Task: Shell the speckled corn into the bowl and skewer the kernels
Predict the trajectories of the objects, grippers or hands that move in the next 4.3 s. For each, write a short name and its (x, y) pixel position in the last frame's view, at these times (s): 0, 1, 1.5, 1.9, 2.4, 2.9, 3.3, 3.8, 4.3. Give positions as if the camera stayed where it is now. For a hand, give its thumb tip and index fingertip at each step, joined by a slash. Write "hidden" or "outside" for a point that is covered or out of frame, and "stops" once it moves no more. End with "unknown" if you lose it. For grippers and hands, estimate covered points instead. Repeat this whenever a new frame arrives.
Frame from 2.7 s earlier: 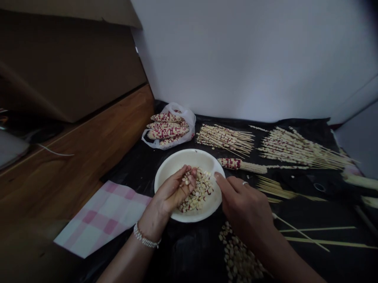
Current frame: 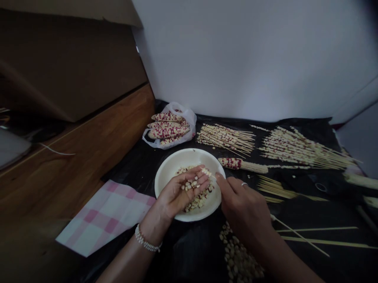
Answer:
bamboo skewer threaded with kernels: (273, 217) (271, 217) (271, 216) (271, 216) (271, 216) (272, 219) (268, 219) (264, 219) (203, 189)
handful of corn kernels: (190, 185) (189, 186) (189, 187) (189, 185) (189, 185) (189, 185) (190, 184) (194, 187) (178, 178)
left hand: (196, 179)/(201, 167) (194, 175)/(199, 166) (194, 172)/(196, 166) (195, 173)/(196, 167) (194, 173)/(194, 167) (197, 174)/(195, 168) (196, 171)/(197, 166) (200, 173)/(203, 170) (179, 161)/(183, 161)
right hand: (225, 188)/(216, 175) (224, 190)/(214, 177) (224, 189)/(214, 177) (224, 190)/(214, 177) (224, 190)/(214, 177) (226, 191)/(214, 179) (222, 192)/(213, 180) (222, 193)/(212, 180) (214, 197)/(219, 180)

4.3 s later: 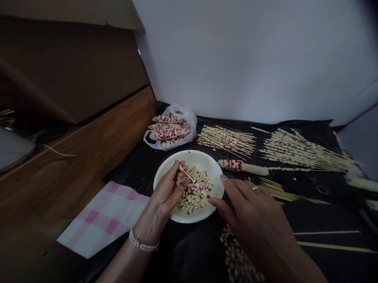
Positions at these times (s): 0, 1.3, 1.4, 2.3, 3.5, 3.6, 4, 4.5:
bamboo skewer threaded with kernels: (204, 191) (209, 224) (209, 225) (255, 204) (265, 201) (265, 201) (268, 204) (267, 203)
handful of corn kernels: (179, 180) hidden hidden (187, 182) (190, 178) stops
left hand: (180, 163)/(184, 163) (183, 161)/(190, 175) (187, 163)/(194, 177) (190, 163)/(196, 161) (194, 171)/(197, 164) (194, 170)/(196, 164) (193, 170)/(194, 162) (193, 171)/(194, 162)

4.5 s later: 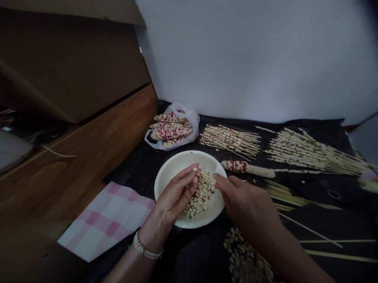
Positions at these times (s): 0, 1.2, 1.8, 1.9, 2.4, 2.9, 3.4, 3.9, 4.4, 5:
bamboo skewer threaded with kernels: (279, 213) (279, 214) (274, 215) (273, 216) (272, 217) (266, 220) (272, 216) (273, 216) (270, 211) (273, 214)
handful of corn kernels: (192, 184) (191, 183) (190, 183) (190, 185) (191, 186) (196, 194) (190, 189) (188, 184) stops
left hand: (195, 174)/(196, 164) (194, 173)/(195, 167) (192, 170)/(196, 166) (193, 171)/(196, 167) (197, 173)/(200, 169) (206, 182)/(207, 180) (199, 185)/(199, 170) (191, 171)/(198, 167) (195, 175)/(196, 167) (193, 174)/(192, 168)

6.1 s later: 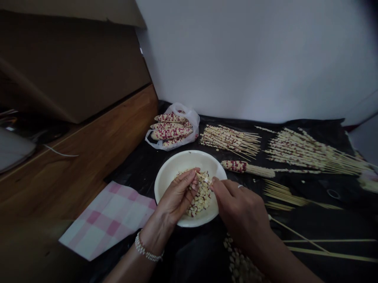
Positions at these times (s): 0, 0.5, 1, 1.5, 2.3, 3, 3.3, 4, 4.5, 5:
left hand: (195, 173)/(197, 169) (205, 179)/(206, 178) (197, 181)/(197, 167) (193, 175)/(194, 168) (192, 173)/(194, 168) (196, 174)/(196, 168) (190, 170)/(196, 167) (202, 176)/(203, 175) (195, 189)/(196, 169) (190, 172)/(193, 171)

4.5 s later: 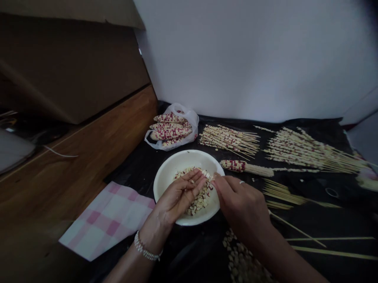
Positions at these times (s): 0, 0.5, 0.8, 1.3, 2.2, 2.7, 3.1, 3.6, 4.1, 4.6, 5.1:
left hand: (195, 188)/(196, 168) (190, 172)/(193, 170) (193, 177)/(195, 170) (195, 176)/(197, 167) (195, 176)/(196, 168) (194, 175)/(196, 167) (193, 174)/(194, 167) (194, 176)/(194, 168) (194, 174)/(196, 169) (198, 173)/(200, 171) (196, 177)/(196, 171)
right hand: (221, 187)/(214, 177) (222, 187)/(213, 178) (221, 187)/(213, 177) (220, 188)/(212, 178) (221, 191)/(214, 184) (222, 190)/(215, 188) (221, 191)/(214, 186) (221, 193)/(214, 184) (220, 192)/(213, 182) stops

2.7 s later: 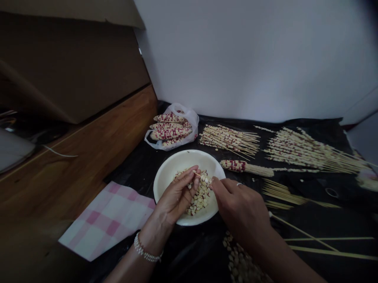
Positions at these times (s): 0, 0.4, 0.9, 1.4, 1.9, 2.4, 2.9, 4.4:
right hand: (221, 190)/(214, 188) (221, 191)/(213, 186) (220, 193)/(213, 184) (220, 192)/(212, 182) (218, 191)/(212, 181) (221, 189)/(213, 180) (220, 189)/(213, 180) (221, 192)/(214, 184)

